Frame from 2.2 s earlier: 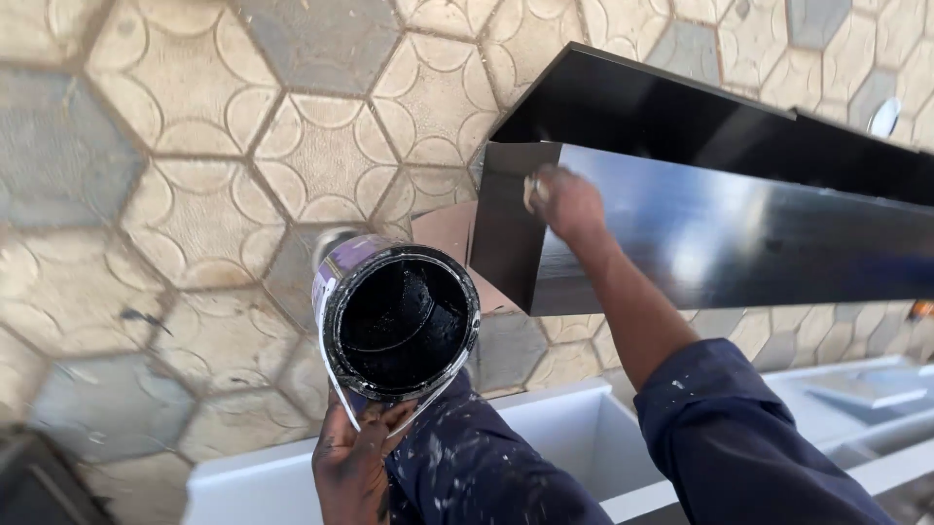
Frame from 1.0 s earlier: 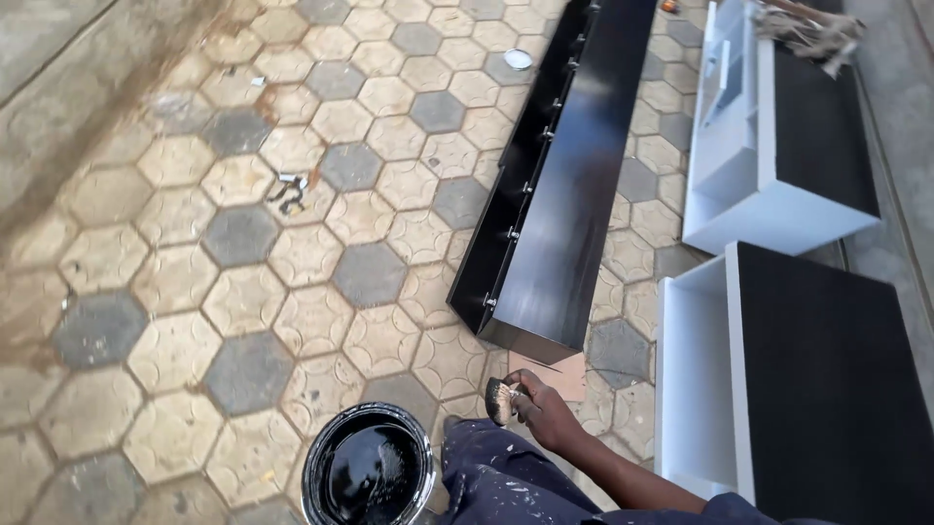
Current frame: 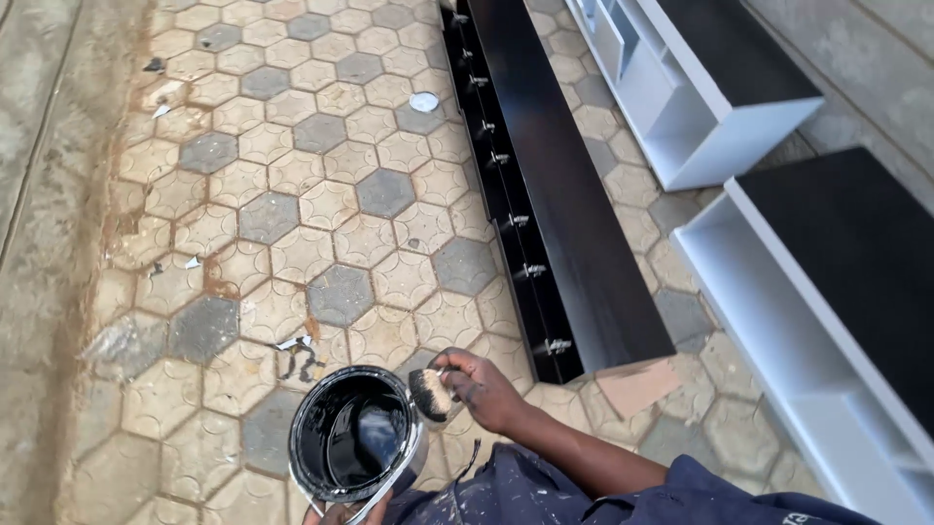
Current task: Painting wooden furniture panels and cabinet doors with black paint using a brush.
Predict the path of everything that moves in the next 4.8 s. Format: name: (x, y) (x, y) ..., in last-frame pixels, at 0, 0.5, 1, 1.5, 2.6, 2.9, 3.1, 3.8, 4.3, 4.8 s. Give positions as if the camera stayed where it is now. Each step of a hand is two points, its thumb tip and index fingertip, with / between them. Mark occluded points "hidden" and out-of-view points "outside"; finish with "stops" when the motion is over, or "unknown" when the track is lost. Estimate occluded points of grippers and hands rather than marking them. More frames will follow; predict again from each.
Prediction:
purple can of black paint: (358, 435) (306, 309) (293, 156) (298, 72) outside outside outside outside outside outside
round paint brush: (433, 392) (403, 291) (345, 99) (366, 41) outside outside outside outside outside outside
left hand: (348, 480)/(351, 474) (249, 314)/(243, 314) (243, 112)/(245, 124) (254, 21)/(261, 30) outside outside outside outside outside outside
right hand: (444, 373)/(433, 376) (420, 278)/(407, 280) (357, 89)/(350, 92) (378, 39)/(370, 36) outside outside outside outside outside outside

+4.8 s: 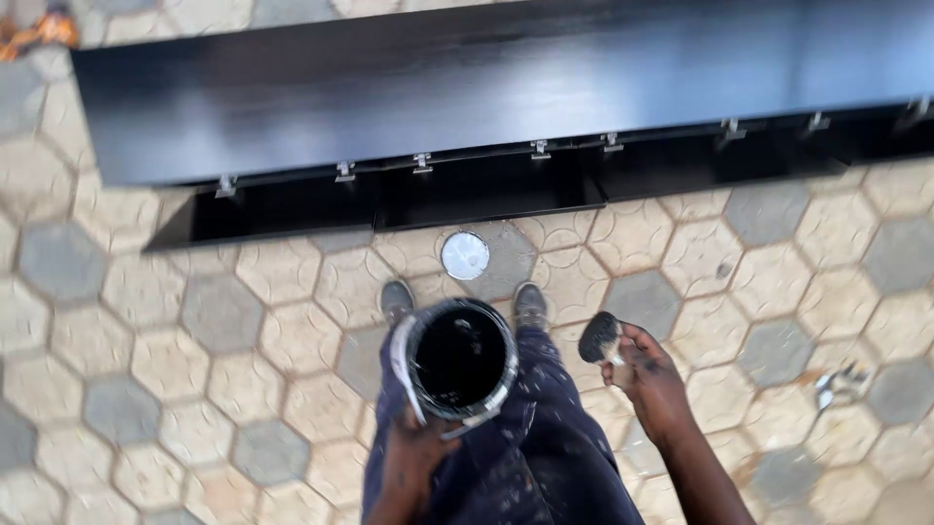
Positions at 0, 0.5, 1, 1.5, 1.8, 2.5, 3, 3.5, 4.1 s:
purple can of black paint: (458, 359) (511, 306) (552, 273) (564, 276) stops
round paint brush: (603, 340) (525, 297) (568, 272) (579, 188) (566, 196) (434, 187) (390, 173) (395, 214) (480, 181)
left hand: (445, 416)/(446, 404) (493, 311)/(484, 297) (528, 286)/(520, 279) (466, 251)/(465, 242) (448, 250)/(439, 234) (450, 244)/(446, 233) (444, 238)/(447, 227) (448, 240)/(449, 228) (462, 238)/(459, 231)
right hand: (624, 340)/(621, 332) (536, 308)/(535, 294) (582, 277)/(578, 269) (583, 183)/(583, 179) (569, 184)/(570, 183) (434, 181)/(434, 184) (391, 170)/(396, 175) (393, 209)/(388, 215) (481, 179)/(482, 178)

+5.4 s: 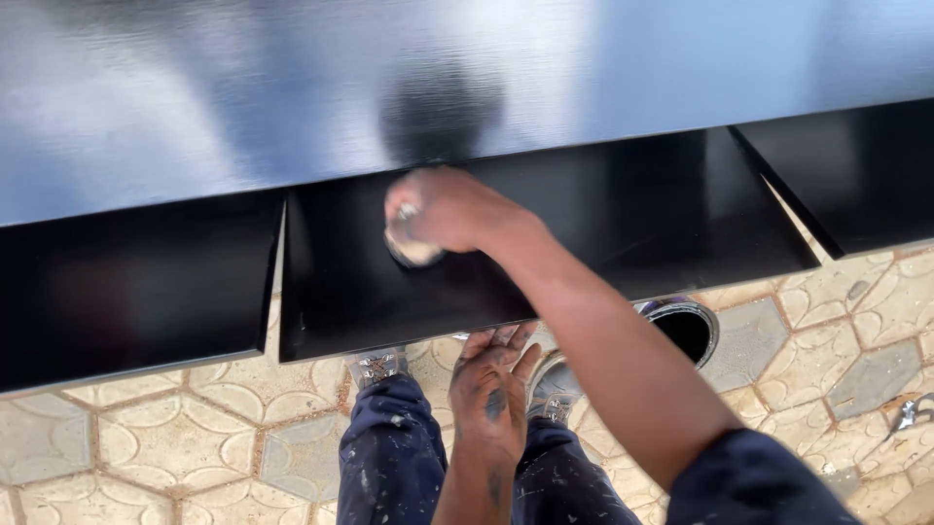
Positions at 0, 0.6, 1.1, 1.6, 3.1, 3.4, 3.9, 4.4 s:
round paint brush: (410, 238) (383, 173) (342, 313) (448, 337) (756, 280) (481, 362) (812, 309) (651, 312)
black hinged cabinet door: (533, 241) (525, 230) (511, 225) (484, 245) (533, 242) (528, 235) (533, 235) (552, 236)
left hand: (513, 359)/(494, 344) (473, 357)/(454, 316) (424, 371)/(407, 333) (331, 406)/(305, 362) (424, 387)/(414, 355) (413, 391)/(405, 352) (409, 379)/(394, 361) (370, 389)/(364, 365)
right hand: (400, 233)/(396, 231) (405, 162)/(410, 168) (328, 310)/(326, 304) (456, 324)/(447, 315) (773, 274)/(762, 262) (488, 352)/(472, 338) (817, 324)/(829, 318) (657, 318)/(669, 323)

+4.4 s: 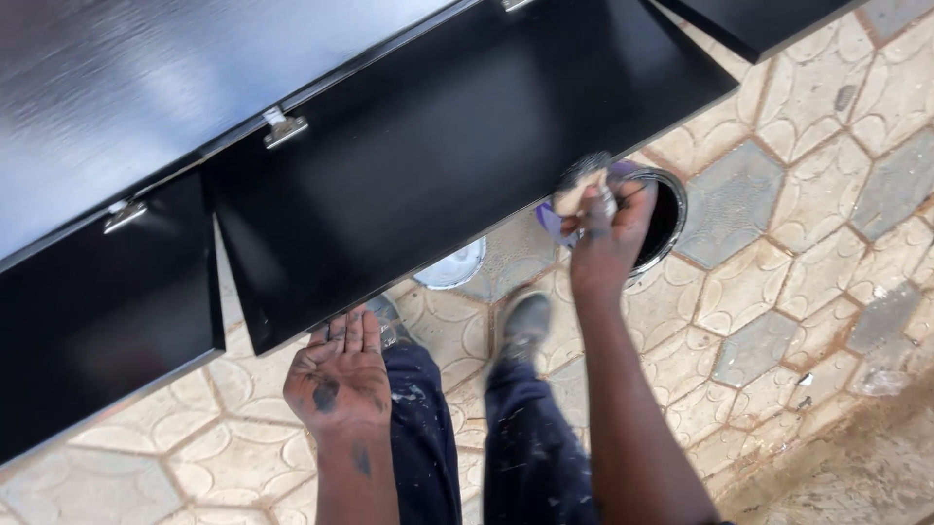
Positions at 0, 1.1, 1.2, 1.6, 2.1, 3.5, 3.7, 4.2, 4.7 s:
purple can of black paint: (649, 219) (649, 219) (649, 219) (649, 219) (649, 219) (649, 219) (649, 219) (649, 219) (625, 241)
round paint brush: (585, 187) (240, 382) (263, 400) (426, 275) (285, 346) (481, 335) (506, 320) (542, 304) (664, 317)
black hinged cabinet door: (452, 146) (406, 202) (408, 204) (418, 193) (413, 176) (450, 177) (456, 169) (461, 175) (453, 168)
left hand: (336, 348)/(326, 329) (187, 372)/(220, 323) (190, 370)/(217, 323) (245, 395)/(244, 333) (236, 387)/(237, 332) (383, 352)/(361, 318) (383, 345)/(358, 320) (389, 341)/(362, 324) (386, 337)/(361, 316)
right hand: (593, 190)/(606, 190) (241, 392)/(253, 387) (264, 403)/(269, 399) (441, 275)/(424, 277) (304, 338)/(291, 321) (498, 304)/(489, 310) (521, 295)/(518, 297) (557, 288)/(553, 275) (679, 304)/(673, 318)

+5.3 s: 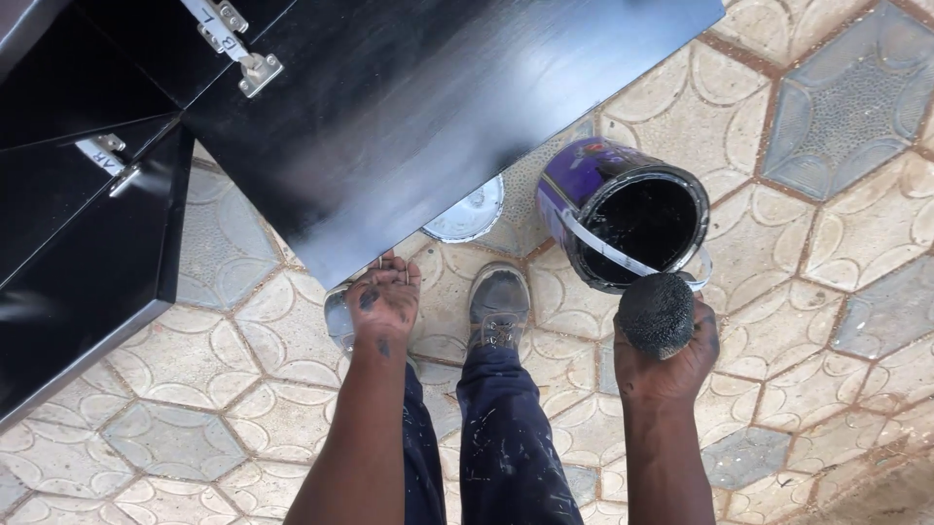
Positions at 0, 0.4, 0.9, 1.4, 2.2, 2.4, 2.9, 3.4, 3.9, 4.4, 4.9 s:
round paint brush: (655, 314) (517, 348) (447, 360) (420, 346) (403, 322) (407, 316) (390, 316) (393, 320) (404, 321) (447, 294) (437, 285)
black hinged cabinet door: (445, 95) (441, 97) (447, 48) (445, 53) (375, 53) (373, 47) (382, 52) (385, 51) (420, 48) (422, 36) (422, 36)
left hand: (392, 276)/(376, 260) (373, 287)/(362, 279) (285, 296)/(284, 274) (331, 291)/(322, 291) (269, 272)/(266, 271) (263, 274)/(268, 264) (304, 293)/(281, 264) (309, 294)/(286, 258) (319, 288)/(306, 262) (345, 327)/(365, 307) (430, 323)/(443, 318)
right hand: (684, 294)/(683, 284) (535, 342)/(543, 322) (468, 336)/(471, 316) (439, 315)/(437, 299) (419, 290)/(416, 274) (420, 283)/(416, 265) (400, 286)/(401, 267) (402, 290)/(401, 269) (422, 286)/(417, 271) (485, 274)/(488, 256) (457, 301)/(465, 293)

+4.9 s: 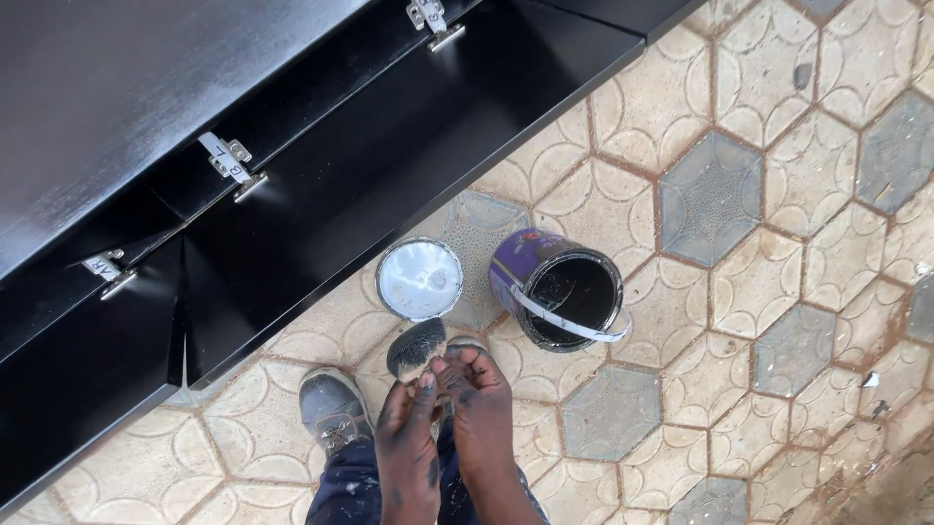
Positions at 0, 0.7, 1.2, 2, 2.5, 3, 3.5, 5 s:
purple can of black paint: (558, 290) (558, 290) (558, 290) (558, 290) (558, 290) (566, 292) (587, 488) outside
round paint brush: (419, 353) (424, 325) (439, 295) (495, 307) (494, 317) (505, 348) outside hidden
round metal can lid: (419, 280) (419, 280) (426, 276) (600, 331) (579, 308) (570, 302) (596, 496) hidden
left hand: (416, 384)/(425, 382) (435, 341)/(444, 359) (447, 313)/(451, 334) (509, 327)/(505, 351) (510, 336)/(497, 352) (512, 373)/(511, 390) outside unknown
right hand: (436, 364)/(442, 357) (450, 295)/(465, 298) (464, 292)/(467, 295) (621, 384)/(625, 381) (560, 359)/(563, 362) (569, 360)/(564, 358) outside unknown

